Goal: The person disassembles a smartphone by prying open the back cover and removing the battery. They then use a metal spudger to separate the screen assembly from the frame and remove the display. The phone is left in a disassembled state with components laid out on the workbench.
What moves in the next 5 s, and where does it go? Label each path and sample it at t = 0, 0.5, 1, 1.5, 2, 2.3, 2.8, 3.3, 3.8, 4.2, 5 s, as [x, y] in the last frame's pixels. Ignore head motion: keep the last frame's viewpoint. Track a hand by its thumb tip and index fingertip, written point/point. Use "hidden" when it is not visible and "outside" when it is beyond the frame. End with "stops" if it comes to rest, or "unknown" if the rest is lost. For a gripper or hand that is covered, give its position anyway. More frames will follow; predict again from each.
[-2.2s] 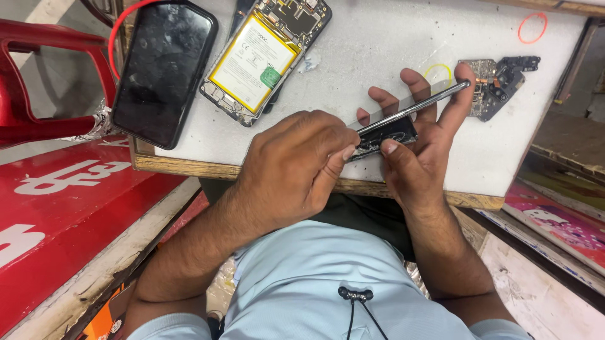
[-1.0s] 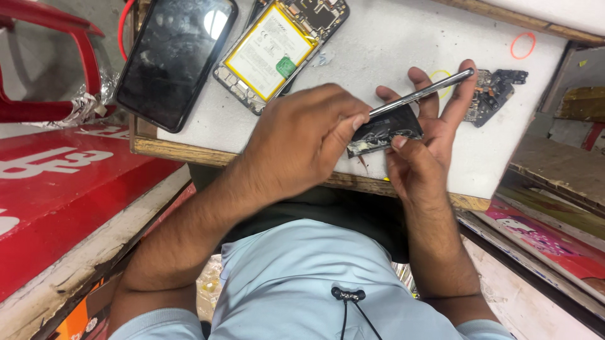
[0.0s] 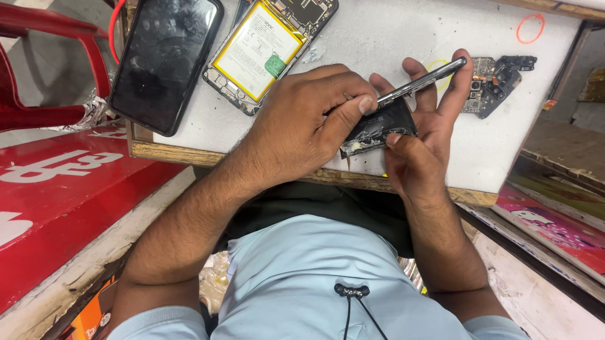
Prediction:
smartphone frame with screen and orange flex cable: [405, 91] [410, 102] [407, 95] [389, 113] [296, 92] [314, 104] [330, 110] [323, 120] [363, 127] [336, 128] [339, 130]
black phone battery: [378, 127] [398, 128] [395, 126] [362, 116] [321, 103] [341, 117] [366, 125] [364, 140] [383, 145] [370, 144] [377, 151]
thin metal pry blade: hidden hidden hidden [341, 90] hidden hidden hidden hidden [326, 96] stops
black and white label strip: hidden hidden hidden hidden hidden hidden [340, 124] [339, 142] hidden hidden hidden
left hand: [371, 99]/[372, 100] [383, 141]/[385, 126] [375, 125]/[378, 118] [345, 101]/[330, 84] [346, 127]/[288, 42] [358, 142]/[334, 94] [364, 150]/[353, 104] [351, 169]/[354, 108] [381, 193]/[350, 89] [363, 181]/[350, 104] [350, 193]/[366, 109]
right hand: [395, 142]/[465, 63] [370, 125]/[464, 75] [375, 130]/[463, 67] [360, 126]/[454, 61] [337, 153]/[383, 81] [346, 158]/[354, 123] [369, 156]/[368, 141] [372, 168]/[376, 163] [374, 148]/[378, 126] [364, 141]/[370, 137] [377, 154]/[380, 143]

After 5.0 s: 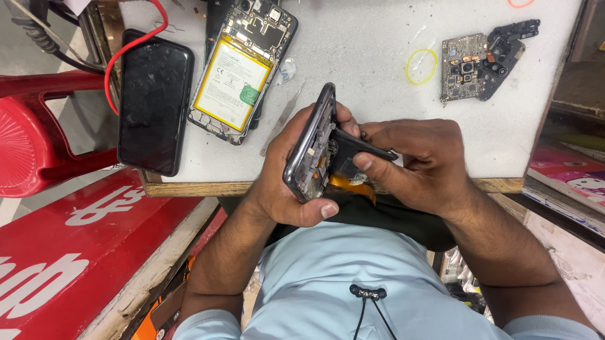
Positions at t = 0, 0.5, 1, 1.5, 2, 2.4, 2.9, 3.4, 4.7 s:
smartphone frame with screen and orange flex cable: [312, 144] [311, 151] [301, 149] [304, 148] [311, 143] [315, 133] [312, 137] [338, 100] [343, 88]
black phone battery: [359, 156] [367, 160] [367, 157] [377, 157] [386, 150] [394, 134] [429, 106] [470, 104] [359, 174]
black and white label strip: hidden hidden [324, 173] [331, 174] [337, 164] [341, 150] [340, 147] [342, 120] [343, 101]
left hand: [330, 206]/[340, 116] [330, 216]/[346, 119] [325, 212]/[337, 118] [325, 215]/[342, 120] [333, 200]/[349, 109] [342, 183]/[349, 91] [344, 174]/[329, 91] [344, 94]/[350, 69] [344, 196]/[326, 188]
right hand: [359, 159]/[361, 147] [368, 165]/[369, 150] [370, 154]/[370, 144] [383, 153]/[375, 136] [397, 143]/[384, 130] [413, 122]/[391, 115] [461, 94]/[426, 91] [542, 83]/[486, 81] [365, 176]/[370, 163]

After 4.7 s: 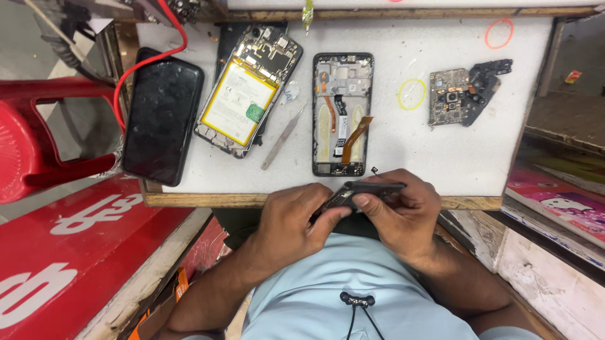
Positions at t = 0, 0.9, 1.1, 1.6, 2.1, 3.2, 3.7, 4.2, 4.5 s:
left hand: [343, 214]/[327, 206] [328, 198]/[329, 193] [333, 206]/[331, 204] [346, 204]/[337, 184] [331, 188]/[332, 191] [343, 302]/[348, 290] [289, 149]/[276, 138] [333, 114]/[335, 87] [329, 107]/[337, 88]
right hand: [363, 195]/[367, 183] [380, 194]/[365, 186] [378, 191]/[366, 190] [361, 197]/[359, 182] [383, 190]/[375, 180] unknown

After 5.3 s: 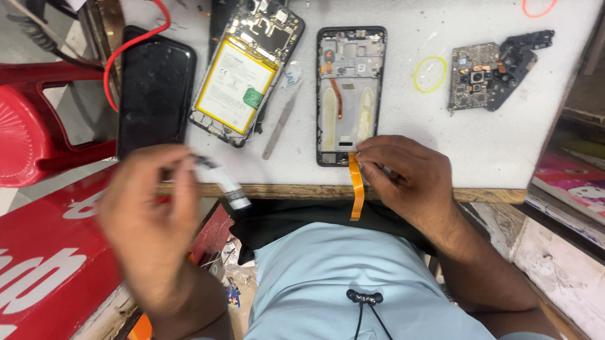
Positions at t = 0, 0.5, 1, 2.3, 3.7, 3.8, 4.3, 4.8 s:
smartphone frame with screen and orange flex cable: [350, 96] [350, 96] [350, 96] [356, 146] [395, 141] [397, 144] [404, 164] [404, 174]
black and white label strip: [223, 180] [53, 194] hidden hidden hidden hidden hidden hidden
left hand: [184, 162]/[180, 156] [18, 211]/[15, 203] [331, 174]/[316, 136] [288, 143]/[337, 116] [359, 232]/[370, 148] [360, 234]/[370, 153] [363, 250]/[387, 175] [351, 241]/[383, 183]
right hand: [363, 163]/[363, 155] [360, 161]/[362, 149] [405, 147]/[392, 152] [420, 159]/[431, 119] [430, 124]/[429, 96] [430, 124]/[431, 95] [426, 134]/[428, 84] [429, 158]/[437, 85]

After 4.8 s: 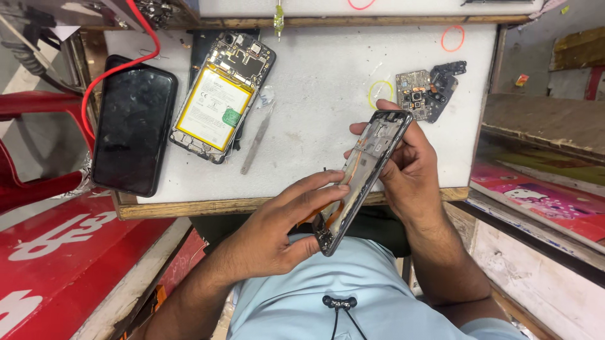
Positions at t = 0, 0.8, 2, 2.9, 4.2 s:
smartphone frame with screen and orange flex cable: [364, 179] [383, 126] [384, 140] [370, 147] [352, 149]
left hand: [325, 245]/[346, 188] [349, 197]/[352, 163] [360, 208]/[351, 164] [359, 219]/[356, 162] [307, 216]/[319, 170]
right hand: [382, 164]/[382, 106] [461, 117]/[415, 70] [457, 128]/[412, 99] [423, 136]/[394, 98] [383, 144]/[403, 106]

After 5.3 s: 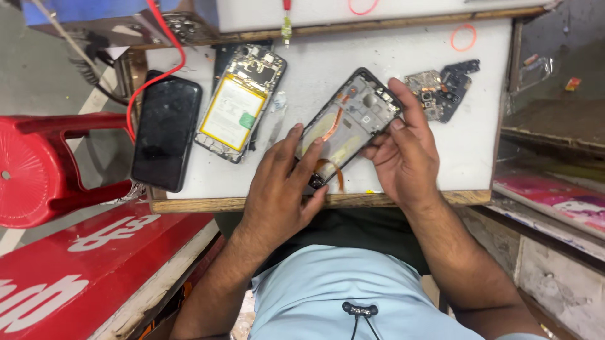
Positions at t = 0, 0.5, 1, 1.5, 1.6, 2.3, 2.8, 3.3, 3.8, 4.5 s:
smartphone frame with screen and orange flex cable: [345, 127] [327, 129] [343, 127] [343, 127] [343, 127] [343, 127] [343, 127] [343, 127] [345, 121] [343, 148]
thin metal pry blade: [276, 130] [276, 130] [282, 142] [284, 149] [284, 149] [284, 149] [284, 149] [284, 149] [284, 149] hidden
left hand: [323, 191]/[319, 139] [339, 187]/[316, 144] [282, 163]/[271, 147] [328, 187]/[327, 169] [320, 181]/[324, 161] [321, 138]/[334, 106] [330, 127]/[345, 91] [331, 127]/[344, 94] [372, 132]/[346, 88] [339, 179]/[345, 113]
right hand: [397, 123]/[393, 84] [397, 143]/[397, 112] [357, 175]/[359, 145] [352, 174]/[349, 164] [350, 180]/[348, 172] [350, 182]/[348, 178] [350, 183]/[348, 177] [352, 181]/[349, 176] [399, 146]/[399, 128] [346, 169]/[359, 103]

